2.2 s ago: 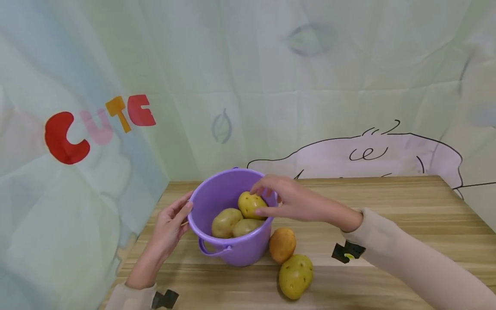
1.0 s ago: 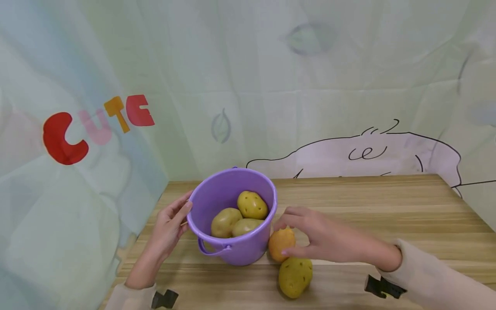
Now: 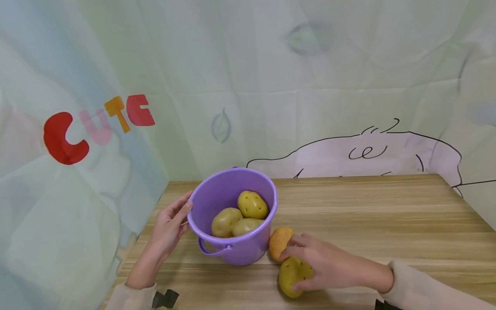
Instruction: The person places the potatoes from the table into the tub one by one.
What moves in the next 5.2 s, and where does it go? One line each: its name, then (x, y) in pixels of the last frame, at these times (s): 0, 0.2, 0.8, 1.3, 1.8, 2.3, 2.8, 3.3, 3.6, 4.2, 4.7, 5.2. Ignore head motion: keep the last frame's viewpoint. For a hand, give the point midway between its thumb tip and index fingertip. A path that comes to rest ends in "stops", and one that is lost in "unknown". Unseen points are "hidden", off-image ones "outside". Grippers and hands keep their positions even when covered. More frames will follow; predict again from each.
large yellow spotted potato: (295, 276) (295, 276) (295, 278) (294, 278) (295, 278) (296, 279) (297, 276) (302, 264) (305, 256) (308, 234) (302, 214) (288, 196)
right hand: (275, 272) (275, 276) (278, 285) (280, 282) (281, 278) (283, 280) (284, 276) (287, 268) (291, 259) (292, 237) (287, 217) (273, 199)

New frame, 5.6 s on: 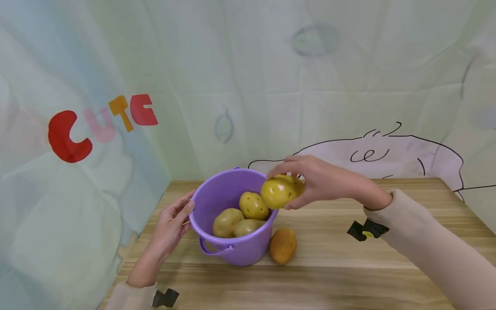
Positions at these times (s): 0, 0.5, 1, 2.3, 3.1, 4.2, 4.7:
large yellow spotted potato: (281, 191) (269, 188) (254, 193) (256, 207) stops
right hand: (267, 195) (255, 192) (241, 194) (260, 191) (277, 196) (270, 233) (269, 243)

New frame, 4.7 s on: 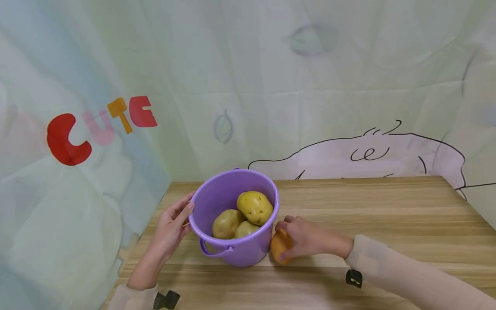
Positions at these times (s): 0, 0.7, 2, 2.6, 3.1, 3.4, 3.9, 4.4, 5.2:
orange-brown potato: (282, 246) (282, 246) (289, 243) (296, 233) (303, 219) (307, 209) (302, 196) (282, 192) (257, 200)
right hand: (268, 244) (267, 246) (275, 243) (282, 234) (287, 220) (291, 209) (284, 195) (266, 191) (242, 200)

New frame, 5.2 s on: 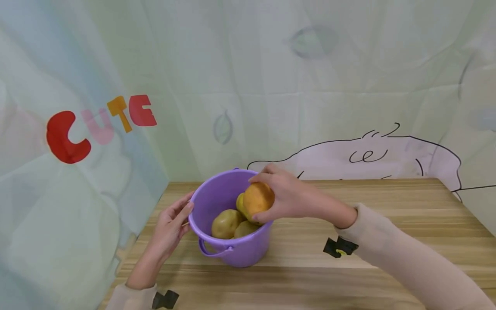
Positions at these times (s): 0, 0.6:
orange-brown potato: (259, 200) (237, 210)
right hand: (243, 200) (222, 209)

